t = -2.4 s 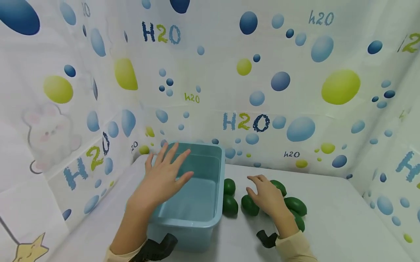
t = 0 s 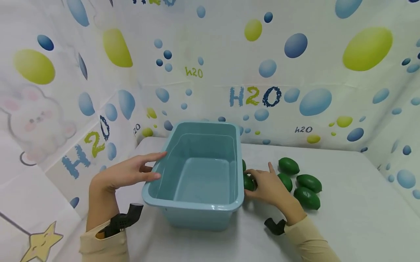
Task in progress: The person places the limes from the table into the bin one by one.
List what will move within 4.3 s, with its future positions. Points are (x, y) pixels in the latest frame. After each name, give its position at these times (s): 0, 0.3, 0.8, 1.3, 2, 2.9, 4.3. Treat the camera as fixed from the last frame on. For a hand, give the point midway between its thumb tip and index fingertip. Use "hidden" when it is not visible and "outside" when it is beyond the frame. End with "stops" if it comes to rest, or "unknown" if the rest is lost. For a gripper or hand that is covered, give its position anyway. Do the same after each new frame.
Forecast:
green lime: (249, 182) (253, 173) (264, 151) (254, 154) (233, 167) (224, 172) (226, 171)
right hand: (239, 182) (249, 171) (265, 150) (256, 153) (236, 165) (228, 169) (225, 173)

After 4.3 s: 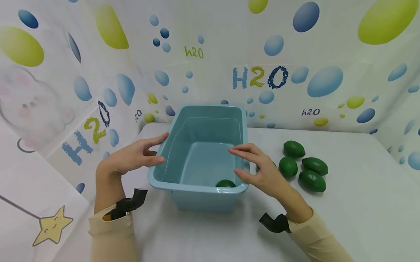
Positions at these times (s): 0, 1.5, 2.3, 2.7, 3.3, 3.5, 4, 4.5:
green lime: (259, 169) (259, 169) (268, 167) (268, 168) (268, 170) (267, 168) (270, 160) (269, 154)
right hand: (227, 162) (257, 168) (261, 166) (260, 167) (260, 168) (260, 167) (261, 157) (260, 151)

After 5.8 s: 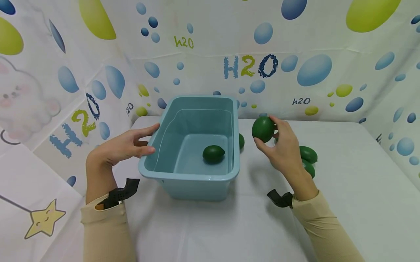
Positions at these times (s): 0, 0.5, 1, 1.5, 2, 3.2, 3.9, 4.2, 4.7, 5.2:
green lime: (263, 129) (264, 127) (264, 125) (263, 125) (261, 125) (250, 133) (241, 138) stops
right hand: (257, 128) (259, 125) (259, 124) (258, 124) (257, 124) (245, 131) (236, 138) stops

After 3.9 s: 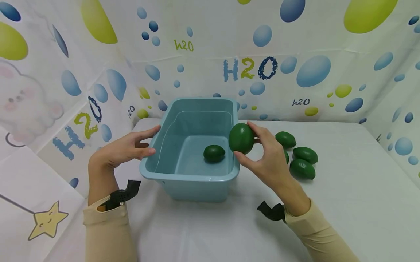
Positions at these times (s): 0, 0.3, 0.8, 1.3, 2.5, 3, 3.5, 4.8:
right hand: (236, 138) (234, 140) (233, 140) (234, 140) (232, 140) (232, 141) (231, 141) (228, 145)

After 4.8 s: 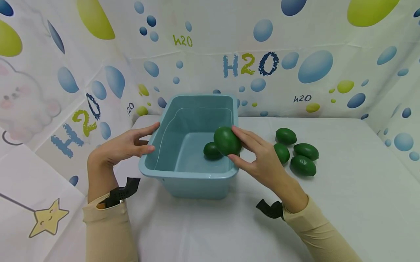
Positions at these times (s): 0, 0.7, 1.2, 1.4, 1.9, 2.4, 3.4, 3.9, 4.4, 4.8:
green lime: (227, 141) (212, 166) stops
right hand: (226, 144) (226, 147) (236, 138) (242, 133) (253, 131) (250, 138) (237, 149) (234, 153) (241, 148) (256, 142)

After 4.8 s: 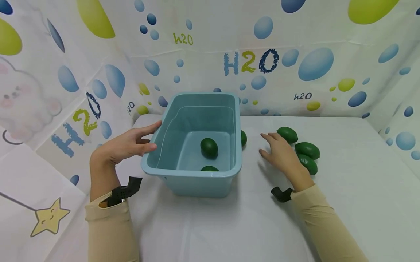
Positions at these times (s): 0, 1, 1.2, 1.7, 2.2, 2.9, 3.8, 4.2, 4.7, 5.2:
green lime: (281, 152) (280, 149) (280, 149) (280, 149) (279, 149) (276, 143) (273, 138) (271, 136) (268, 133) (265, 130)
right hand: (256, 142) (270, 147) (270, 147) (272, 148) (271, 147) (269, 141) (265, 135) (263, 133) (260, 131) (257, 127)

